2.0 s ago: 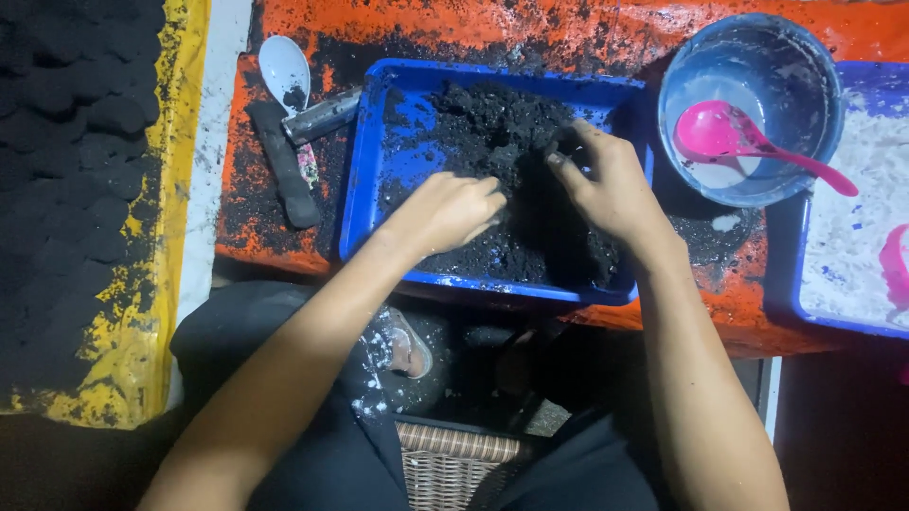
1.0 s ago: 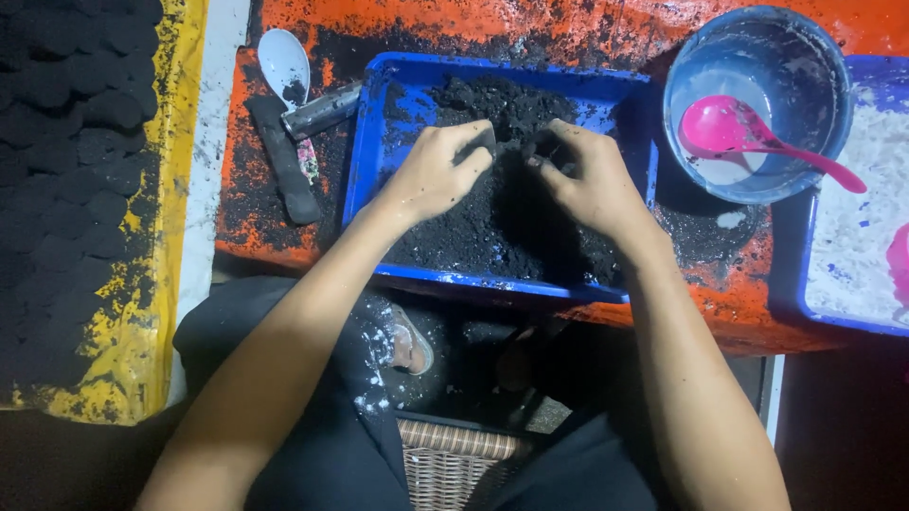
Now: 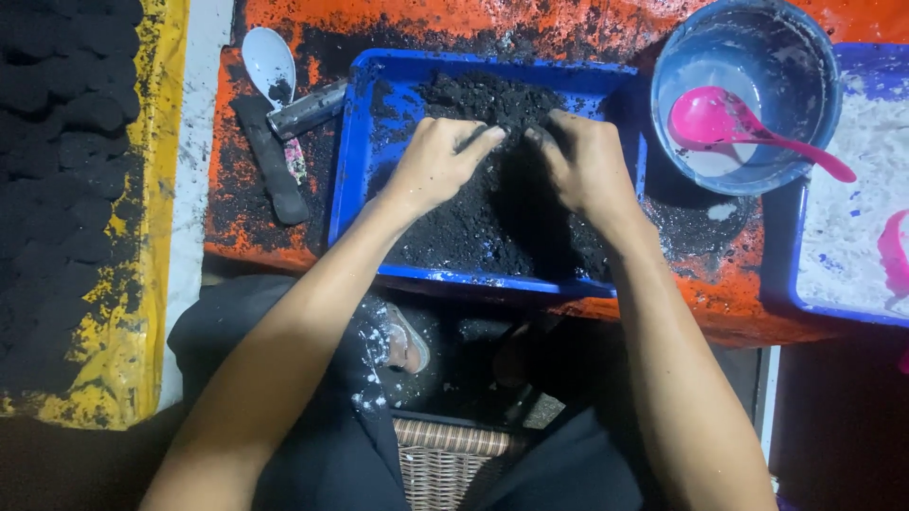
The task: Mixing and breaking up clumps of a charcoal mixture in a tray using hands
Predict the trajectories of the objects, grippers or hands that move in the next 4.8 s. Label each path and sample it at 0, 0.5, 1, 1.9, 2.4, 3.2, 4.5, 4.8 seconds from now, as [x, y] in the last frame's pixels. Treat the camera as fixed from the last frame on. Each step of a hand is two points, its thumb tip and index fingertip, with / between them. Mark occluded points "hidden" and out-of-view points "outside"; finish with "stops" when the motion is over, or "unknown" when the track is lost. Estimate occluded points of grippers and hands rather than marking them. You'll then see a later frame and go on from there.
left hand: [494, 131]/[470, 171] [490, 139]/[487, 121] [479, 173]/[475, 136] [466, 176]/[472, 135] [465, 204]/[479, 155] [466, 176]/[471, 138] [480, 111]/[472, 86] [498, 99]/[468, 129]
right hand: [538, 139]/[540, 124] [521, 140]/[522, 113] [513, 180]/[510, 136] [504, 180]/[505, 128] [510, 176]/[504, 131] [527, 140]/[525, 127] [503, 232]/[504, 207] [507, 254]/[513, 242]

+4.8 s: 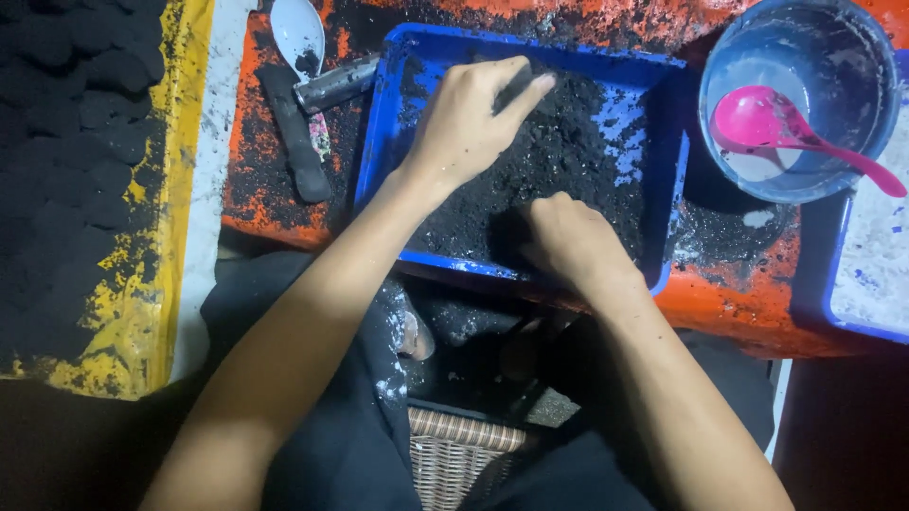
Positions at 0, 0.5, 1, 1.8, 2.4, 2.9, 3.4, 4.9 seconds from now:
black charcoal mixture: [528, 163] [509, 156] [512, 161] [525, 158] [535, 163] stops
left hand: [551, 81]/[513, 112] [469, 137]/[453, 142] [442, 230]/[410, 216] [510, 110]/[466, 136] [532, 117]/[535, 104] [523, 126]/[493, 116] [452, 142]/[446, 109] [555, 104]/[493, 146]
right hand: [536, 247]/[543, 234] [539, 205]/[524, 190] [563, 171]/[567, 117] [562, 148]/[563, 111] [573, 146]/[582, 96] [570, 147]/[584, 99] stops

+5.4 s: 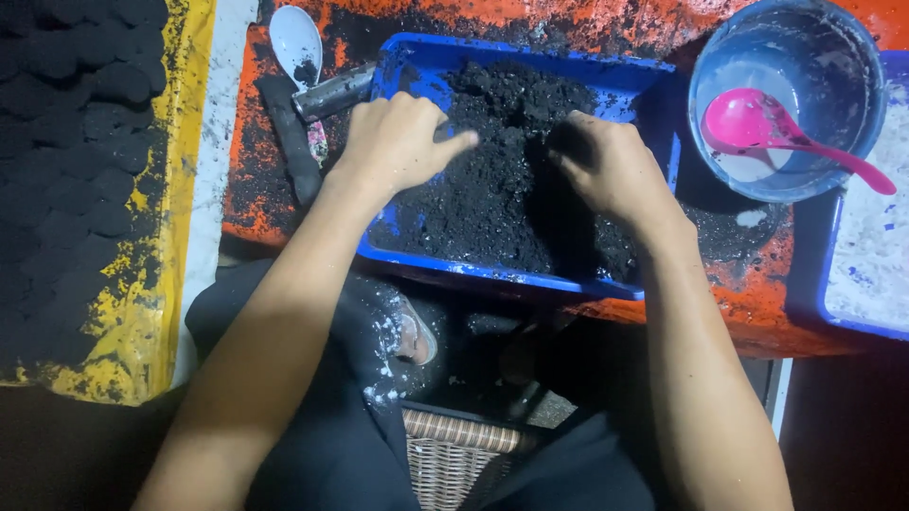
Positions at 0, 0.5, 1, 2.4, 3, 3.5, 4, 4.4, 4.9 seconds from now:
left hand: [480, 139]/[420, 155] [454, 180]/[437, 168] [475, 156]/[461, 159] [406, 186]/[416, 139] [398, 200]/[404, 192] [405, 203]/[413, 205] [469, 171]/[470, 162] [519, 123]/[512, 137] [516, 101]/[526, 104]
right hand: [555, 155]/[564, 115] [559, 160]/[561, 116] [564, 153]/[569, 108] [495, 239]/[484, 226] [592, 201]/[615, 148] [594, 219]/[612, 193] [598, 213]/[609, 196] [605, 175]/[614, 192] [571, 131]/[568, 122]

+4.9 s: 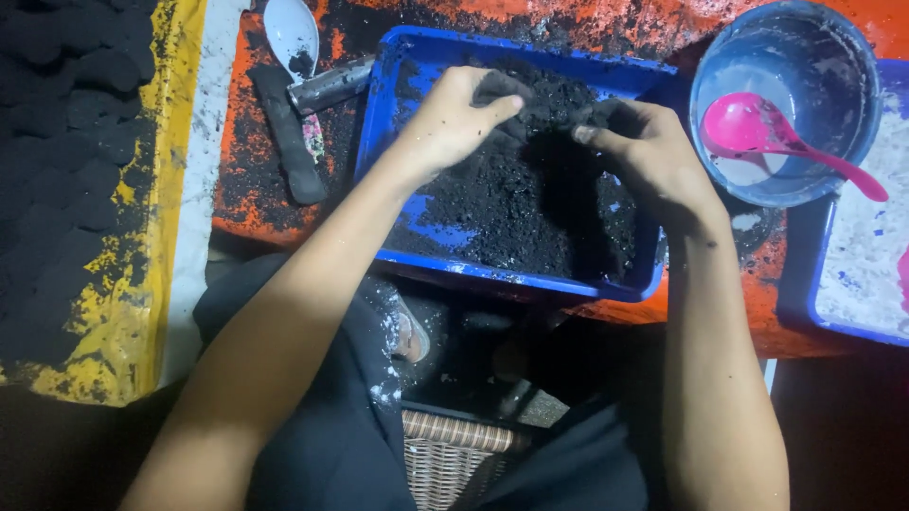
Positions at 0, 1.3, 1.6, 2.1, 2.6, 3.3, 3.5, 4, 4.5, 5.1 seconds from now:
black charcoal mixture: [523, 170] [524, 165] [517, 159] [510, 161] [511, 141] [513, 147] [515, 150] [513, 153] [515, 156] [509, 148]
left hand: [521, 100]/[530, 104] [519, 91]/[502, 95] [523, 133]/[491, 85] [503, 128]/[477, 97] [508, 96]/[495, 82] [539, 136]/[512, 82] [532, 146]/[513, 68] [494, 82]/[490, 116] [507, 84]/[502, 130] [496, 97]/[482, 70]
right hand: [575, 132]/[572, 123] [547, 166]/[593, 82] [504, 200]/[546, 89] [517, 144]/[529, 134] [506, 136]/[520, 169] [524, 114]/[521, 108] [522, 116]/[518, 121] [525, 121]/[518, 99] [505, 145]/[501, 98] [514, 132]/[528, 65]

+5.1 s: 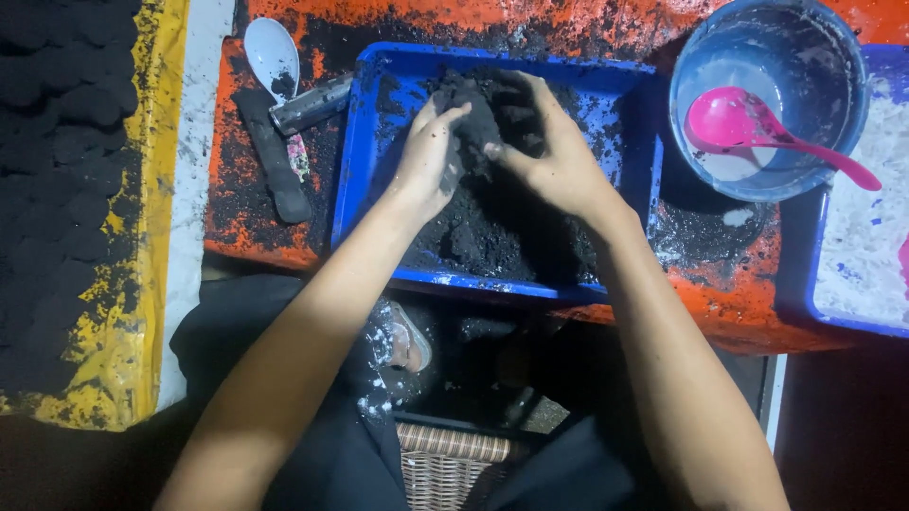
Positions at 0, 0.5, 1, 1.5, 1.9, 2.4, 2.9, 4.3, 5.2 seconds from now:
black charcoal mixture: [486, 159] [486, 165] [486, 163] [492, 168] [505, 171] stops
left hand: [470, 109]/[457, 82] [480, 96]/[463, 107] [469, 99]/[483, 121] [467, 91]/[471, 121] [507, 100]/[487, 115] [504, 143]/[478, 154] [464, 98]/[418, 61] [502, 164]/[491, 113] [505, 127]/[475, 162]
right hand: [486, 144]/[496, 77] [476, 162]/[481, 119] [488, 155]/[496, 114] [510, 117]/[512, 113] [534, 156]/[529, 118] [546, 150]/[551, 135] [557, 117]/[605, 86] [527, 155]/[533, 124] [542, 160]/[533, 129]

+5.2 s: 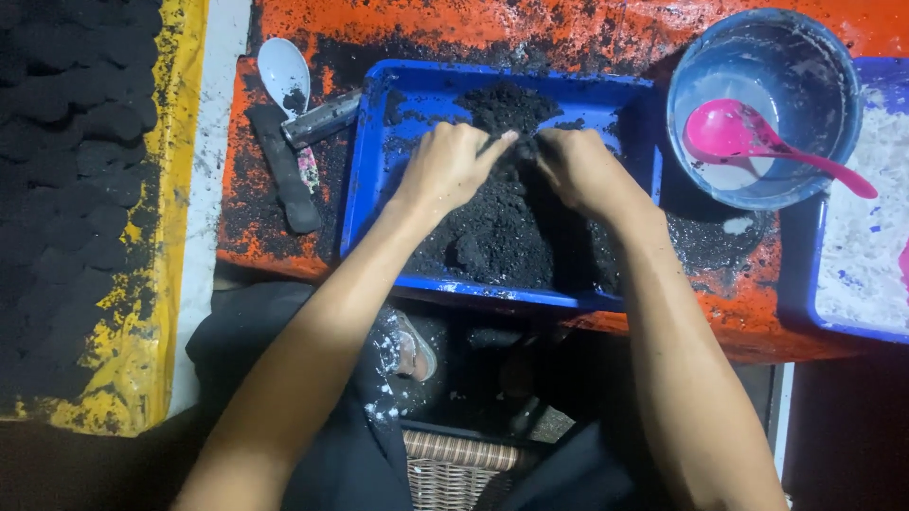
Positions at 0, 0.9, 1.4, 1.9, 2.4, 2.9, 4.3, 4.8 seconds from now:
left hand: [507, 141]/[479, 175] [490, 116]/[461, 106] [494, 150]/[482, 117] [498, 139]/[494, 132] [493, 133]/[473, 171] [494, 144]/[470, 96] [497, 121]/[499, 76] [541, 184]/[523, 101]
right hand: [544, 173]/[535, 143] [504, 139]/[530, 100] [497, 199]/[504, 133] [524, 159]/[515, 133] [498, 123]/[523, 171] [515, 217]/[524, 125] [493, 147]/[531, 168] [527, 139]/[520, 137]

